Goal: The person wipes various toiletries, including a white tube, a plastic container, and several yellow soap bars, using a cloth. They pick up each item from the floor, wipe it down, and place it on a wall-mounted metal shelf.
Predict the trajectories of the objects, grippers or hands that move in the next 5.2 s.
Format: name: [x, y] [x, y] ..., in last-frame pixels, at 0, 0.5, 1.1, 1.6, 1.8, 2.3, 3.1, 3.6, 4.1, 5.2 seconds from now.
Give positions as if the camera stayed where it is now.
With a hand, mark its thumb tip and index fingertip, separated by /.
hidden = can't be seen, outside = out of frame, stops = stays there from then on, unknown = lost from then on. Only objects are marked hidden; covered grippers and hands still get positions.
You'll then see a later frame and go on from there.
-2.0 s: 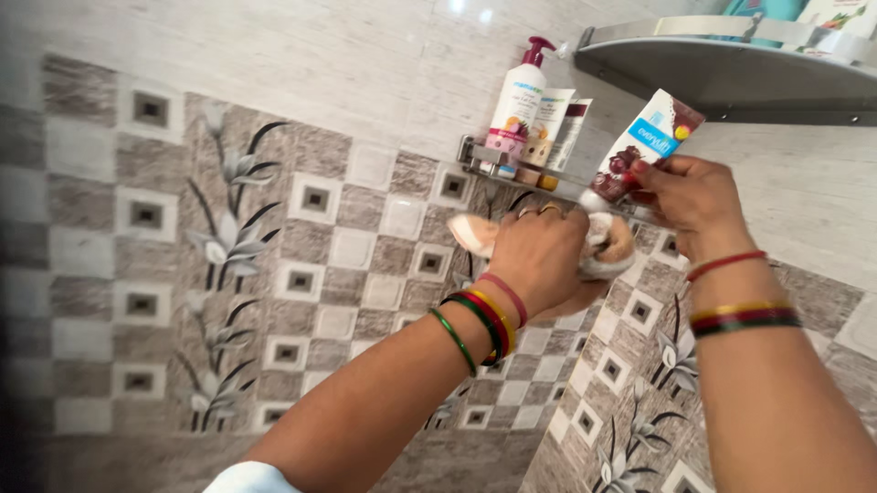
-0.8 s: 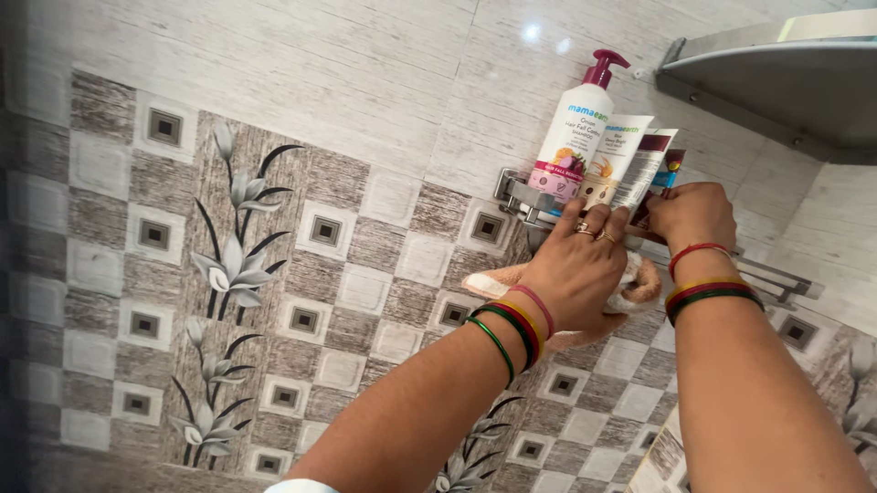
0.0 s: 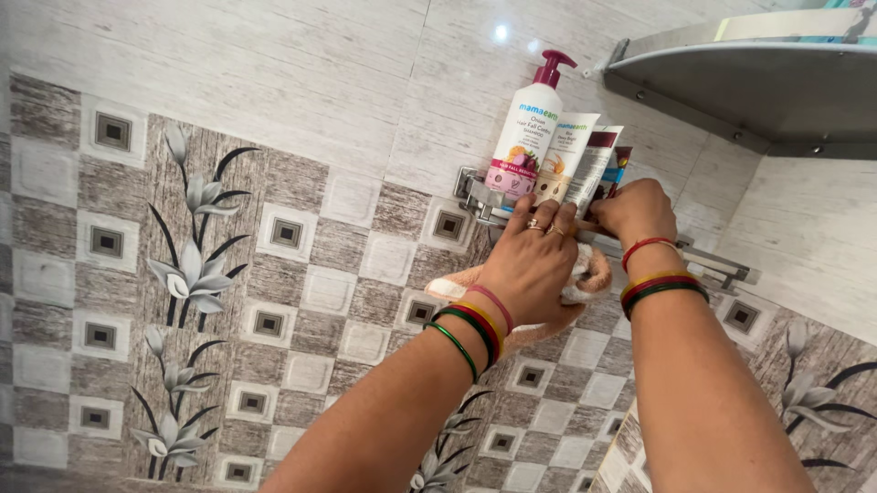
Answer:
maroon and blue Everyuth tube: [612, 175] [611, 224] [611, 224] [611, 224] [611, 224] hidden hidden hidden hidden hidden
peach and white striped cloth: [581, 278] [591, 285] [559, 335] outside hidden hidden hidden hidden hidden hidden
left hand: [575, 310]/[560, 243] [575, 324]/[565, 249] [712, 382]/[705, 292] unknown
right hand: [593, 210]/[608, 215] [615, 204]/[674, 188] [829, 343]/outside unknown

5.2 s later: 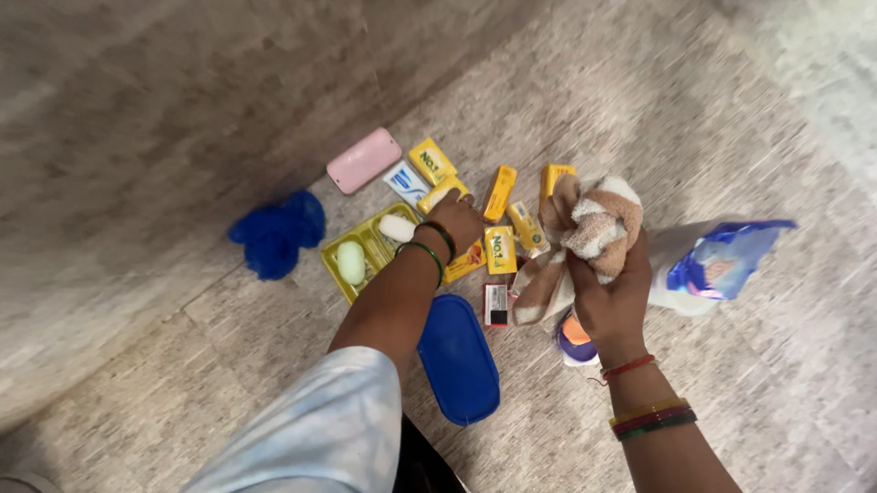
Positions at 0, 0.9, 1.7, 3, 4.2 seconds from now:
peach and white striped cloth: [582, 240] [676, 273] hidden hidden hidden
white Sensodyne toothpaste tube: [408, 185] [492, 141] hidden hidden hidden
left hand: [465, 231]/[465, 231] [475, 92]/[476, 64] unknown
right hand: [571, 249]/[600, 213] [684, 298]/[715, 220] unknown

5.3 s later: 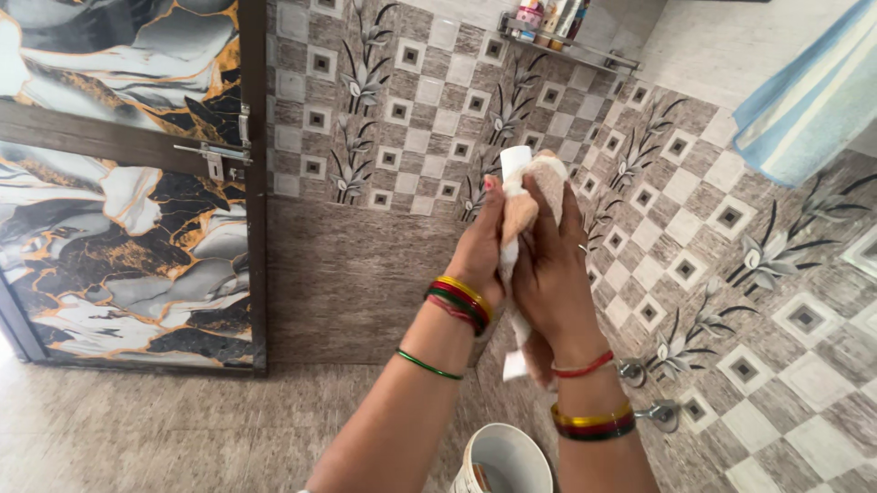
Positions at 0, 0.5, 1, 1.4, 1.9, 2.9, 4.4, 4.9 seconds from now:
peach and white striped cloth: [532, 219] [565, 287] [536, 246] [518, 225] [433, 164] [519, 185] [571, 87] [577, 76]
white Sensodyne toothpaste tube: [514, 192] [568, 250] [520, 248] [483, 212] [412, 152] [520, 121] [584, 18] [577, 20]
left hand: [486, 186]/[535, 191] [559, 271]/[558, 228] [528, 273]/[517, 220] [496, 208]/[491, 182] [413, 137]/[425, 140] [506, 104]/[488, 91] [520, 47]/[523, 35] [516, 47]/[516, 47]
right hand: [526, 233]/[533, 181] [600, 223]/[609, 201] [542, 215]/[550, 198] [524, 189]/[536, 168] [424, 199]/[421, 160] [511, 137]/[522, 128] [590, 33]/[593, 36] [578, 37]/[588, 42]

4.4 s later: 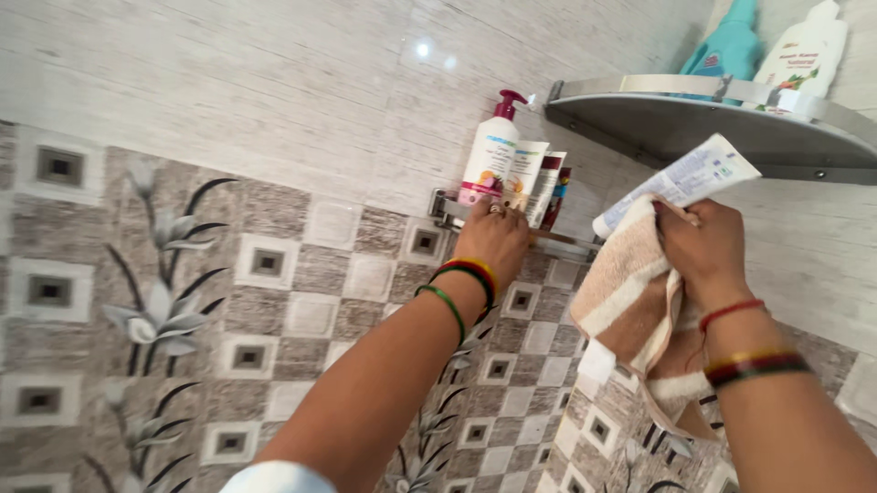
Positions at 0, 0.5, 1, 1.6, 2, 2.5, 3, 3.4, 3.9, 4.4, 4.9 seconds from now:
peach and white striped cloth: [637, 301] [597, 252] [585, 254] [585, 257] [570, 279] [526, 315] [501, 341] [522, 335] [519, 335] [520, 339] [536, 360]
white Sensodyne toothpaste tube: [678, 185] [596, 176] [580, 178] [573, 181] [581, 179] [581, 179] [571, 180] [569, 174] [570, 173] [574, 175] [581, 179]
left hand: [516, 232]/[515, 208] [509, 233]/[507, 230] [508, 233]/[505, 230] [504, 233]/[504, 224] [555, 241]/[523, 205] [527, 269]/[522, 242] [519, 250]/[516, 245] [517, 249]/[516, 243] [518, 248]/[518, 244] [523, 253]/[521, 243] [536, 274]/[537, 253]
right hand: [660, 204]/[660, 207] [589, 196]/[603, 202] [568, 204]/[585, 207] [579, 205]/[591, 213] [580, 206]/[589, 214] [543, 233]/[538, 237] [553, 212]/[567, 224] [547, 212]/[566, 225] [551, 211]/[566, 224] [554, 213]/[571, 227] [576, 212]/[611, 198]

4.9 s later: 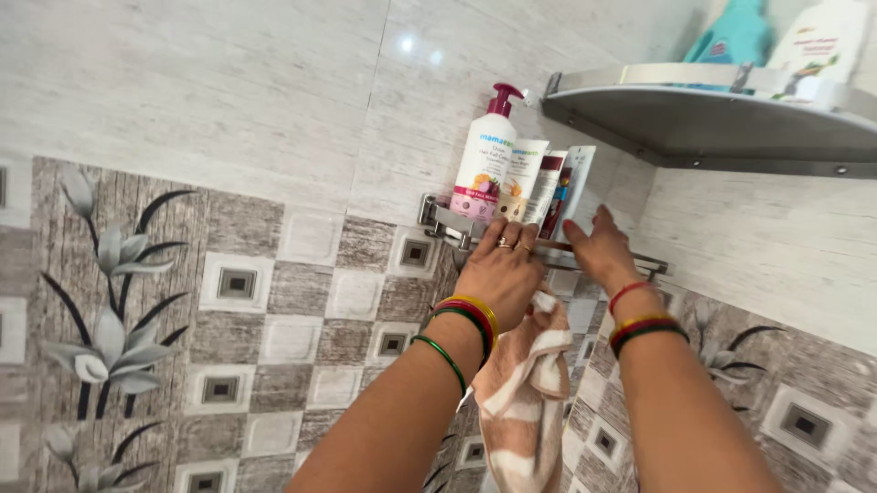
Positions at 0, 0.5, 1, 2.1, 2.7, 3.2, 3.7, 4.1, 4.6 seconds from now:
peach and white striped cloth: [525, 390] [589, 456] hidden hidden hidden hidden hidden hidden hidden
left hand: [526, 293]/[526, 269] [664, 362]/[630, 308] unknown
right hand: [567, 220]/[604, 204] [680, 337]/[705, 264] unknown

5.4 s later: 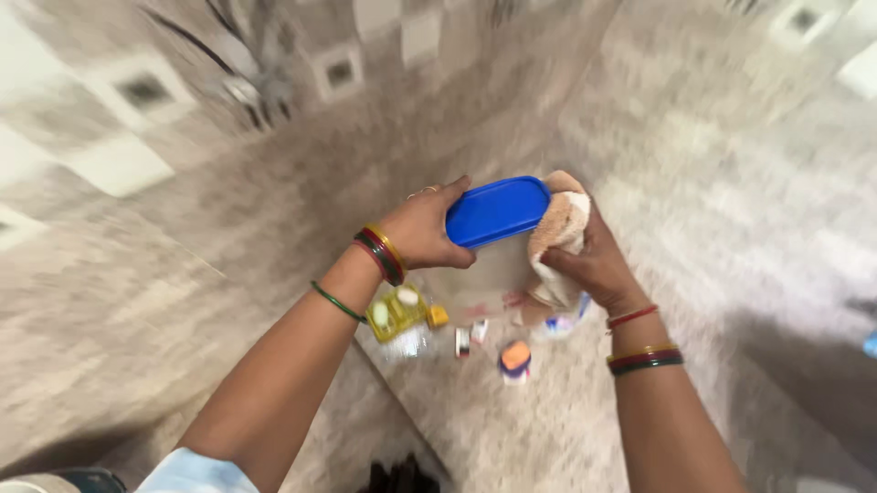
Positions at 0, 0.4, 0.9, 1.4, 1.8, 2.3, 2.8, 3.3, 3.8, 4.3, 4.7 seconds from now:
peach and white striped cloth: [559, 240] [630, 154] [482, 198] hidden hidden hidden hidden hidden hidden hidden hidden
translucent plastic container: [491, 270] [489, 188] [289, 129] outside hidden hidden hidden hidden hidden hidden hidden
blue oval lid: [497, 211] [511, 74] hidden hidden hidden hidden hidden hidden hidden hidden hidden
left hand: [467, 258]/[469, 181] [485, 149]/outside unknown
right hand: [545, 249]/[570, 176] [607, 157]/[625, 21] [466, 132]/outside unknown

